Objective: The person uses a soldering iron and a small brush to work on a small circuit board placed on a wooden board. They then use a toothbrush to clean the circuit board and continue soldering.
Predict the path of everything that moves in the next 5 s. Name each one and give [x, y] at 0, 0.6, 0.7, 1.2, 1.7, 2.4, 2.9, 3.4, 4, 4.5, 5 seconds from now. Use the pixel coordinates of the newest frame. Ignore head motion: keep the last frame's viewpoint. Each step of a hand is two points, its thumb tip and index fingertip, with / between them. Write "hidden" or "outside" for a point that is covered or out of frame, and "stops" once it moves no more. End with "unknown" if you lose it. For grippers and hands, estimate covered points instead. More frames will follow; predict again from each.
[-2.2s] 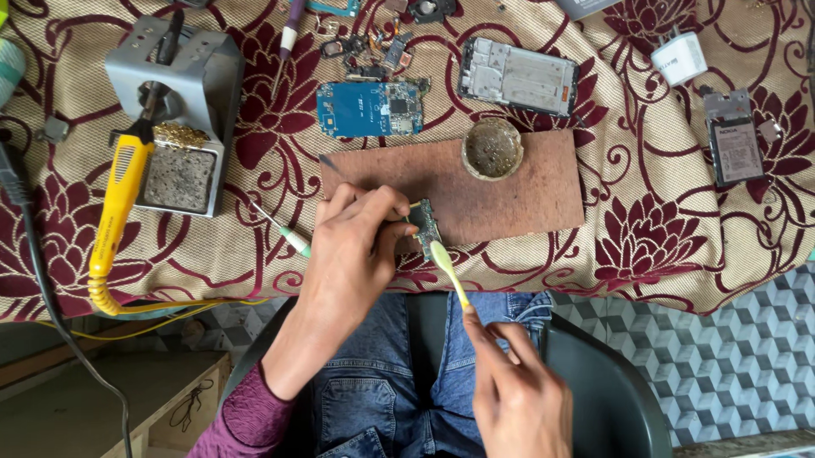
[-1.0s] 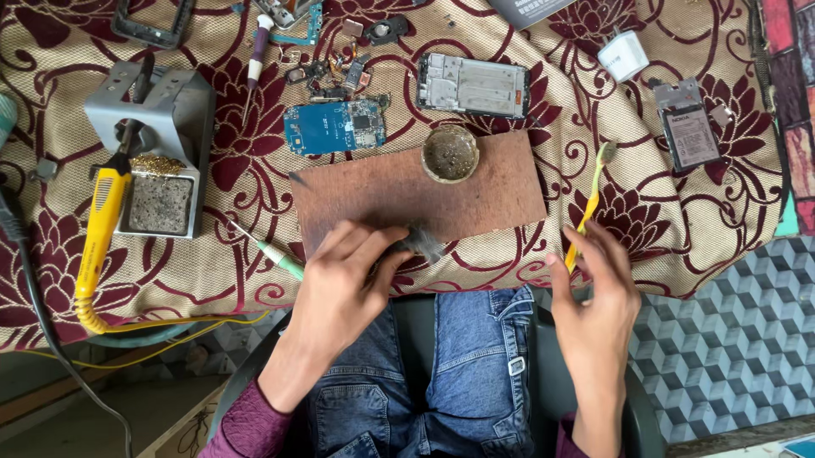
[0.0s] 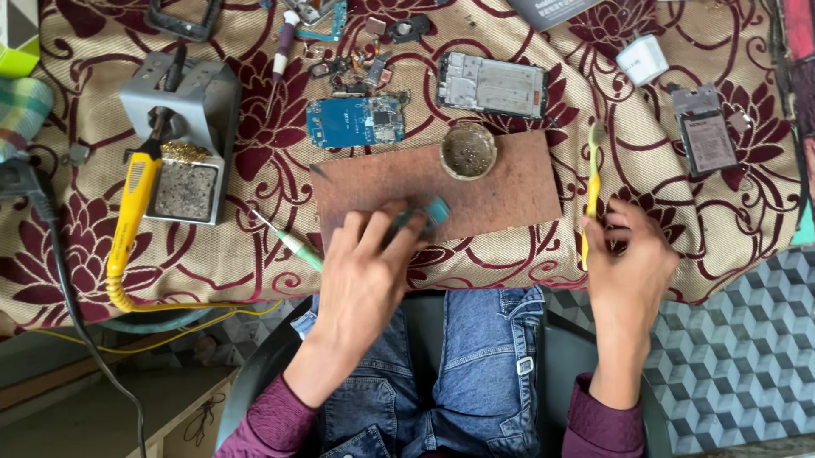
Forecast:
yellow and green toothbrush: [593, 193] [577, 174] stops
small teal circuit board: [424, 216] [389, 204] [392, 215] stops
green and white screwdriver: [292, 242] [292, 242] [292, 242] [296, 220] [287, 215] stops
yellow soldering iron: [139, 178] [139, 178] [139, 178] [139, 178] [150, 178] [472, 239] [537, 223] [537, 238] [577, 235] [544, 212] [534, 238]
left hand: [400, 250]/[412, 212] [435, 278]/[431, 224] [465, 294]/[462, 242] [486, 363]/[496, 342] [489, 348]/[497, 334] [427, 339]/[426, 319] [403, 392]/[384, 330] [393, 390]/[363, 345] [332, 387]/[333, 365] [416, 249]/[364, 190] [401, 253]/[398, 226]
right hand: [591, 227]/[608, 204] [406, 247]/[432, 206] [340, 256]/[376, 213] [304, 261]/[299, 235] [153, 211]/[142, 188] [479, 259]/[491, 225] [540, 221]/[543, 198] [543, 235]/[544, 214] [594, 238]/[586, 216] [547, 212]/[541, 186] [546, 238]/[537, 215]

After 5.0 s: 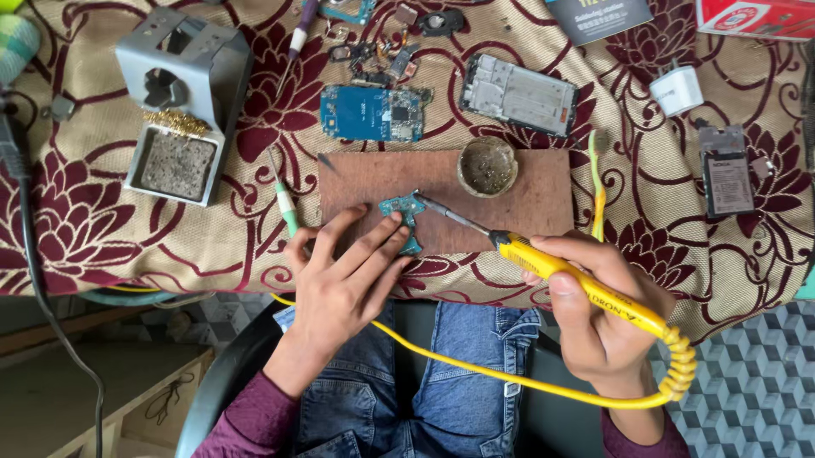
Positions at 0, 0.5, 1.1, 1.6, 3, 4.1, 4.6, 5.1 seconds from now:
yellow soldering iron: [550, 267] [546, 265] [539, 254] [545, 256] [554, 226] [535, 249] [530, 252] [528, 250]
right hand: [561, 268]/[553, 242] [556, 268]/[547, 242] [540, 249]/[537, 232] [548, 247]/[542, 230] [563, 229]/[613, 197] [511, 254]/[531, 225] [511, 253]/[527, 230] [507, 253]/[526, 228]

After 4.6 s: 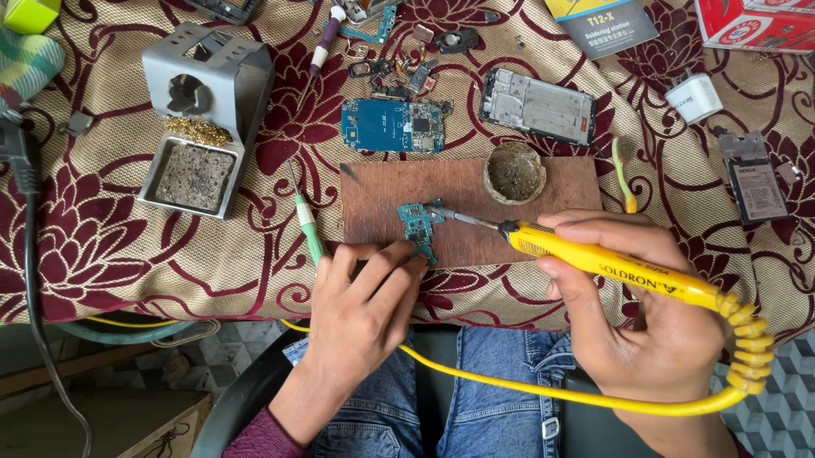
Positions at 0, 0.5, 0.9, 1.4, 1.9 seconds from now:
left hand: [413, 279]/[420, 257] [414, 276]/[419, 257] [414, 279]/[419, 257] [415, 278]/[419, 258] [436, 278]/[413, 273]

